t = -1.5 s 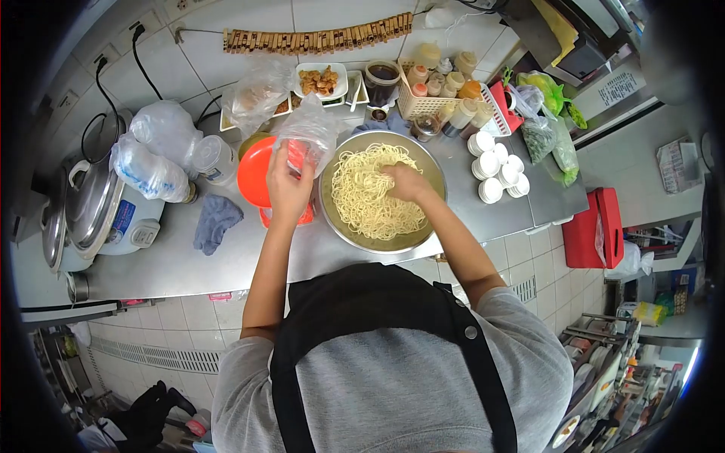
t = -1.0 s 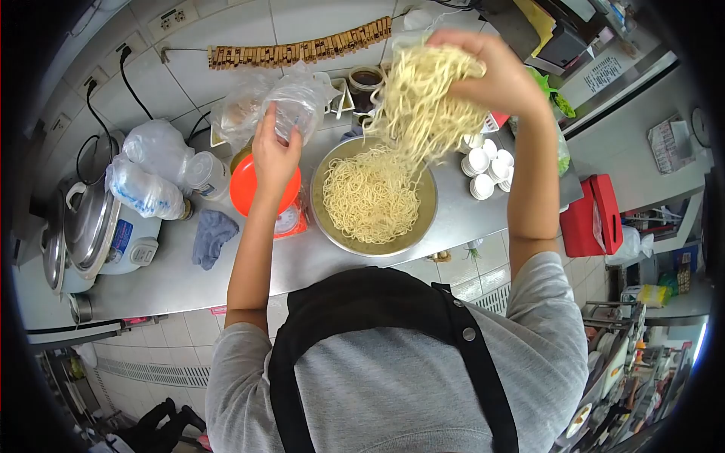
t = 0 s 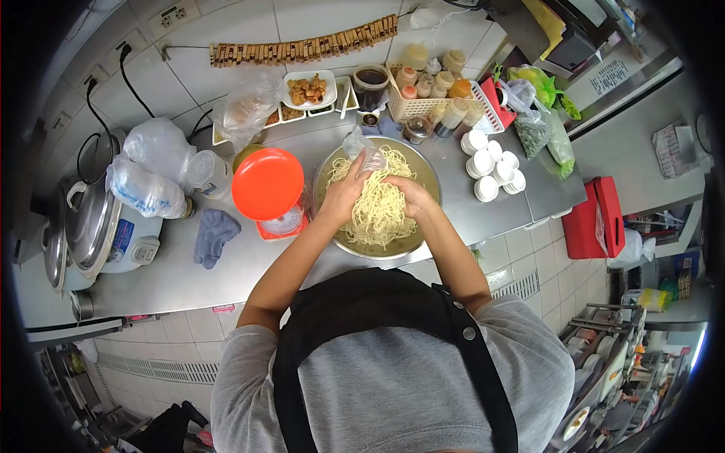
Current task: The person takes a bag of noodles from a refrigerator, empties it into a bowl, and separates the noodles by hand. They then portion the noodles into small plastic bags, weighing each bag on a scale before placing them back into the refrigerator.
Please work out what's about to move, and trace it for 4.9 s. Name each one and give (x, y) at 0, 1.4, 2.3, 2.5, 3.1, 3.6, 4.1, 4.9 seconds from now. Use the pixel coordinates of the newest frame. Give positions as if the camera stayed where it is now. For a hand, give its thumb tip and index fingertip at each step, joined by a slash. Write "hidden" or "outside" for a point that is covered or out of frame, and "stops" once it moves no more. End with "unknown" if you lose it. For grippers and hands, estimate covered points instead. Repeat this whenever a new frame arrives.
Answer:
small clear plastic bag: (361, 148) (377, 149) (336, 92) (337, 114) (374, 159) (360, 167) (320, 153) (257, 185)
handful of yellow noodles: (379, 198) (388, 169) (362, 127) (376, 144) (386, 172) (369, 163) (325, 144) (259, 177)
left hand: (357, 190)/(370, 171) (381, 180)/(382, 149) (352, 113)/(338, 71) (372, 137)/(355, 98) (378, 182)/(389, 148) (363, 164)/(362, 131) (296, 136)/(301, 98) (241, 179)/(233, 150)
right hand: (381, 180)/(372, 182) (394, 182)/(403, 168) (378, 193)/(388, 171) (384, 187)/(390, 158) (381, 176)/(381, 160) (376, 164)/(380, 127) (350, 141)/(349, 132) (272, 157)/(273, 137)

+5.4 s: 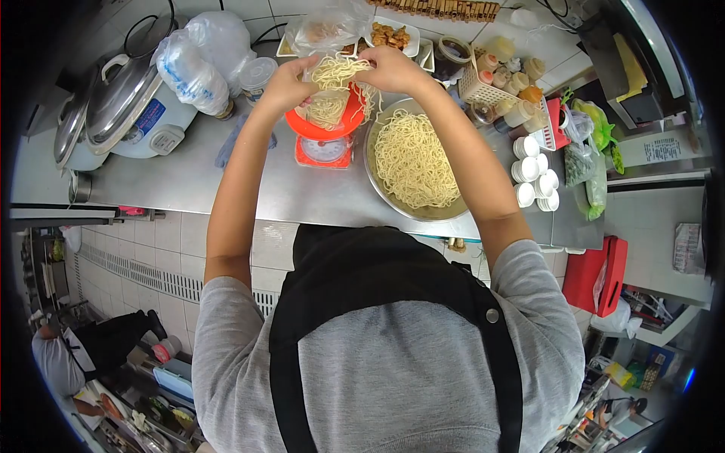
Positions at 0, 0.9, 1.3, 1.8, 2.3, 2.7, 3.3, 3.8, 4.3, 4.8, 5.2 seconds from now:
handful of yellow noodles: (331, 89) (321, 95) (324, 108) (321, 88) (324, 85) (323, 90) (315, 98) (314, 98) (319, 98) (325, 95) (326, 99)
left hand: (314, 86)/(317, 60) (306, 84)/(306, 53) (299, 92)/(306, 53) (299, 83)/(310, 51) (305, 83)/(317, 53) (305, 84)/(312, 50) (306, 73)/(313, 45) (319, 53)/(314, 33) (327, 54)/(326, 33) (327, 52)/(333, 36) (325, 45)/(318, 37)
right hand: (355, 76)/(358, 64) (306, 67)/(305, 54) (313, 95)/(306, 97) (351, 79)/(349, 55) (346, 110)/(360, 102) (313, 50)/(325, 41) (320, 48)/(327, 40) (347, 69)/(349, 69) (346, 78)/(354, 62) (336, 106)/(346, 88) (345, 56)/(345, 46)

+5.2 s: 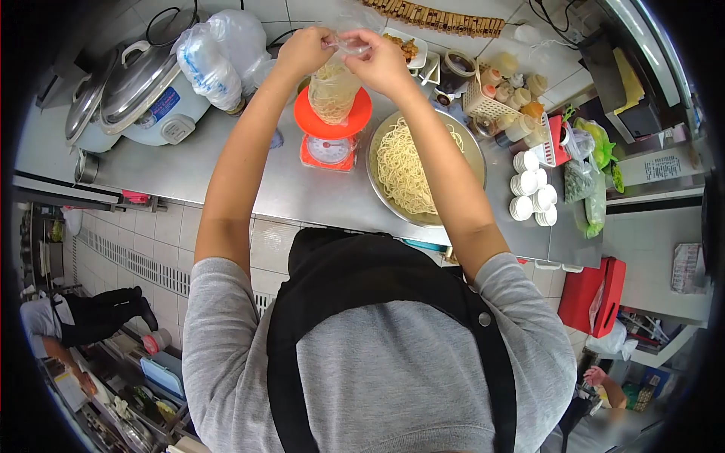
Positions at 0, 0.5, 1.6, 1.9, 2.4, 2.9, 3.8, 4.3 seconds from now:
small clear plastic bag: (334, 86) (314, 81) (315, 186) (322, 180) (320, 204) (290, 189) (255, 156) (255, 156)
small clear plastic bag: hidden hidden hidden hidden hidden hidden outside (396, 127)
handful of yellow noodles: (333, 95) (313, 90) (316, 185) (323, 185) (318, 216) (290, 191) (255, 156) (255, 156)
left hand: (336, 49)/(331, 42) (286, 43)/(279, 42) (298, 182)/(296, 173) (325, 193)/(322, 170) (315, 181)/(323, 187) (286, 175)/(285, 171) outside (354, 138)/(329, 107)
right hand: (354, 60)/(354, 51) (334, 88)/(346, 81) (340, 204)/(342, 201) (344, 193)/(342, 183) (331, 223)/(318, 201) (306, 180)/(319, 178) (333, 162)/(340, 149) (394, 149)/(406, 154)

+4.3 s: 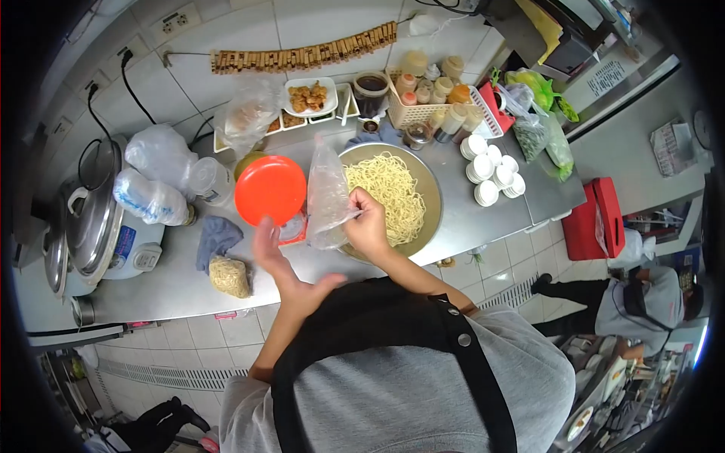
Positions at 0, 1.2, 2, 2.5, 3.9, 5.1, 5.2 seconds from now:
small clear plastic bag: (328, 195) (258, 221) (245, 217) (244, 218) (252, 222) (253, 219) (257, 217)
handful of yellow noodles: hidden (372, 180) (416, 136) (419, 136) (400, 152) (377, 152) (384, 125)
left hand: (289, 244)/(257, 220) (255, 251)/(234, 219) (248, 250)/(225, 218) (247, 251)/(225, 220) (254, 254)/(233, 223) (254, 251)/(233, 221) (258, 249)/(237, 218)
right hand: (336, 216)/(348, 217) (385, 194)/(382, 160) (435, 134)/(427, 106) (428, 124)/(426, 100) (412, 146)/(398, 122) (388, 162)/(379, 131) (398, 142)/(394, 105)

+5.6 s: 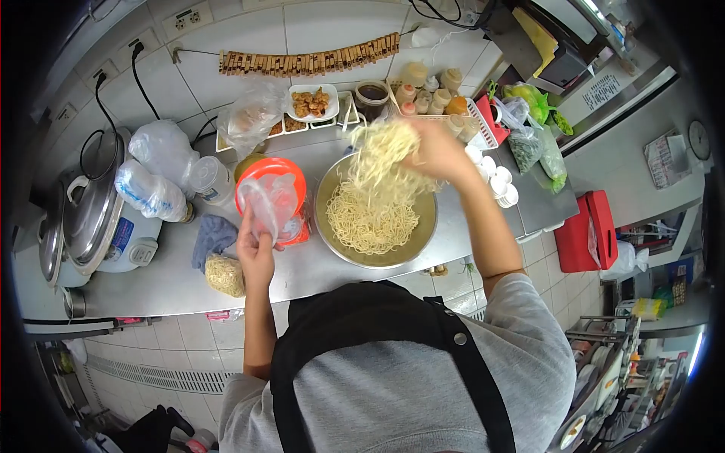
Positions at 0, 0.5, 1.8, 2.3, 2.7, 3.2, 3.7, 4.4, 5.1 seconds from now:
small clear plastic bag: (267, 204) (341, 149) (363, 177) (354, 172) (342, 180) (347, 168) (340, 165) (348, 167) (349, 211)
handful of yellow noodles: (384, 153) (367, 200) (376, 193) (380, 188) (378, 196) (399, 170) (375, 178) (362, 178) (374, 152)
left hand: (265, 232)/(249, 201) (335, 168)/(332, 140) (369, 198)/(365, 161) (355, 185)/(348, 151) (341, 193)/(338, 172) (345, 174)/(341, 140) (343, 163)/(333, 127) (353, 169)/(339, 133) (349, 206)/(340, 179)
right hand: (394, 162)/(390, 126) (378, 216)/(370, 190) (382, 187)/(373, 174) (395, 209)/(393, 197) (387, 221)/(394, 200) (417, 180)/(416, 157) (416, 170)/(415, 157) (378, 195)/(381, 183) (378, 137)/(376, 127)

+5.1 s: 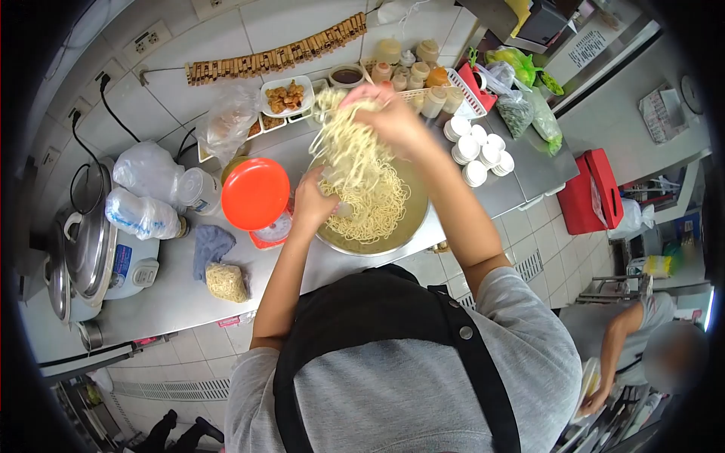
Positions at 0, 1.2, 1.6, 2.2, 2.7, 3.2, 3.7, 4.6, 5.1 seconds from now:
small clear plastic bag: (335, 202) (327, 201) (335, 205) (351, 204) (341, 107) (265, 108) (321, 177) (281, 157) (252, 193)
handful of yellow noodles: (346, 138) (333, 198) (340, 214) (356, 203) (355, 106) (284, 96) (323, 183) (281, 151) (251, 188)
left hand: (334, 196)/(322, 170) (310, 199)/(316, 187) (327, 206)/(338, 184) (336, 204)/(350, 186) (333, 85)/(343, 42) (245, 56)/(243, 19) (317, 158)/(320, 123) (262, 151)/(263, 116) (230, 185)/(224, 161)
right hand: (348, 122)/(344, 112) (344, 210)/(335, 180) (331, 212)/(326, 207) (361, 210)/(349, 172) (372, 120)/(351, 82) (320, 114)/(306, 87) (315, 161)/(316, 158) (300, 126)/(299, 122) (255, 152)/(254, 148)

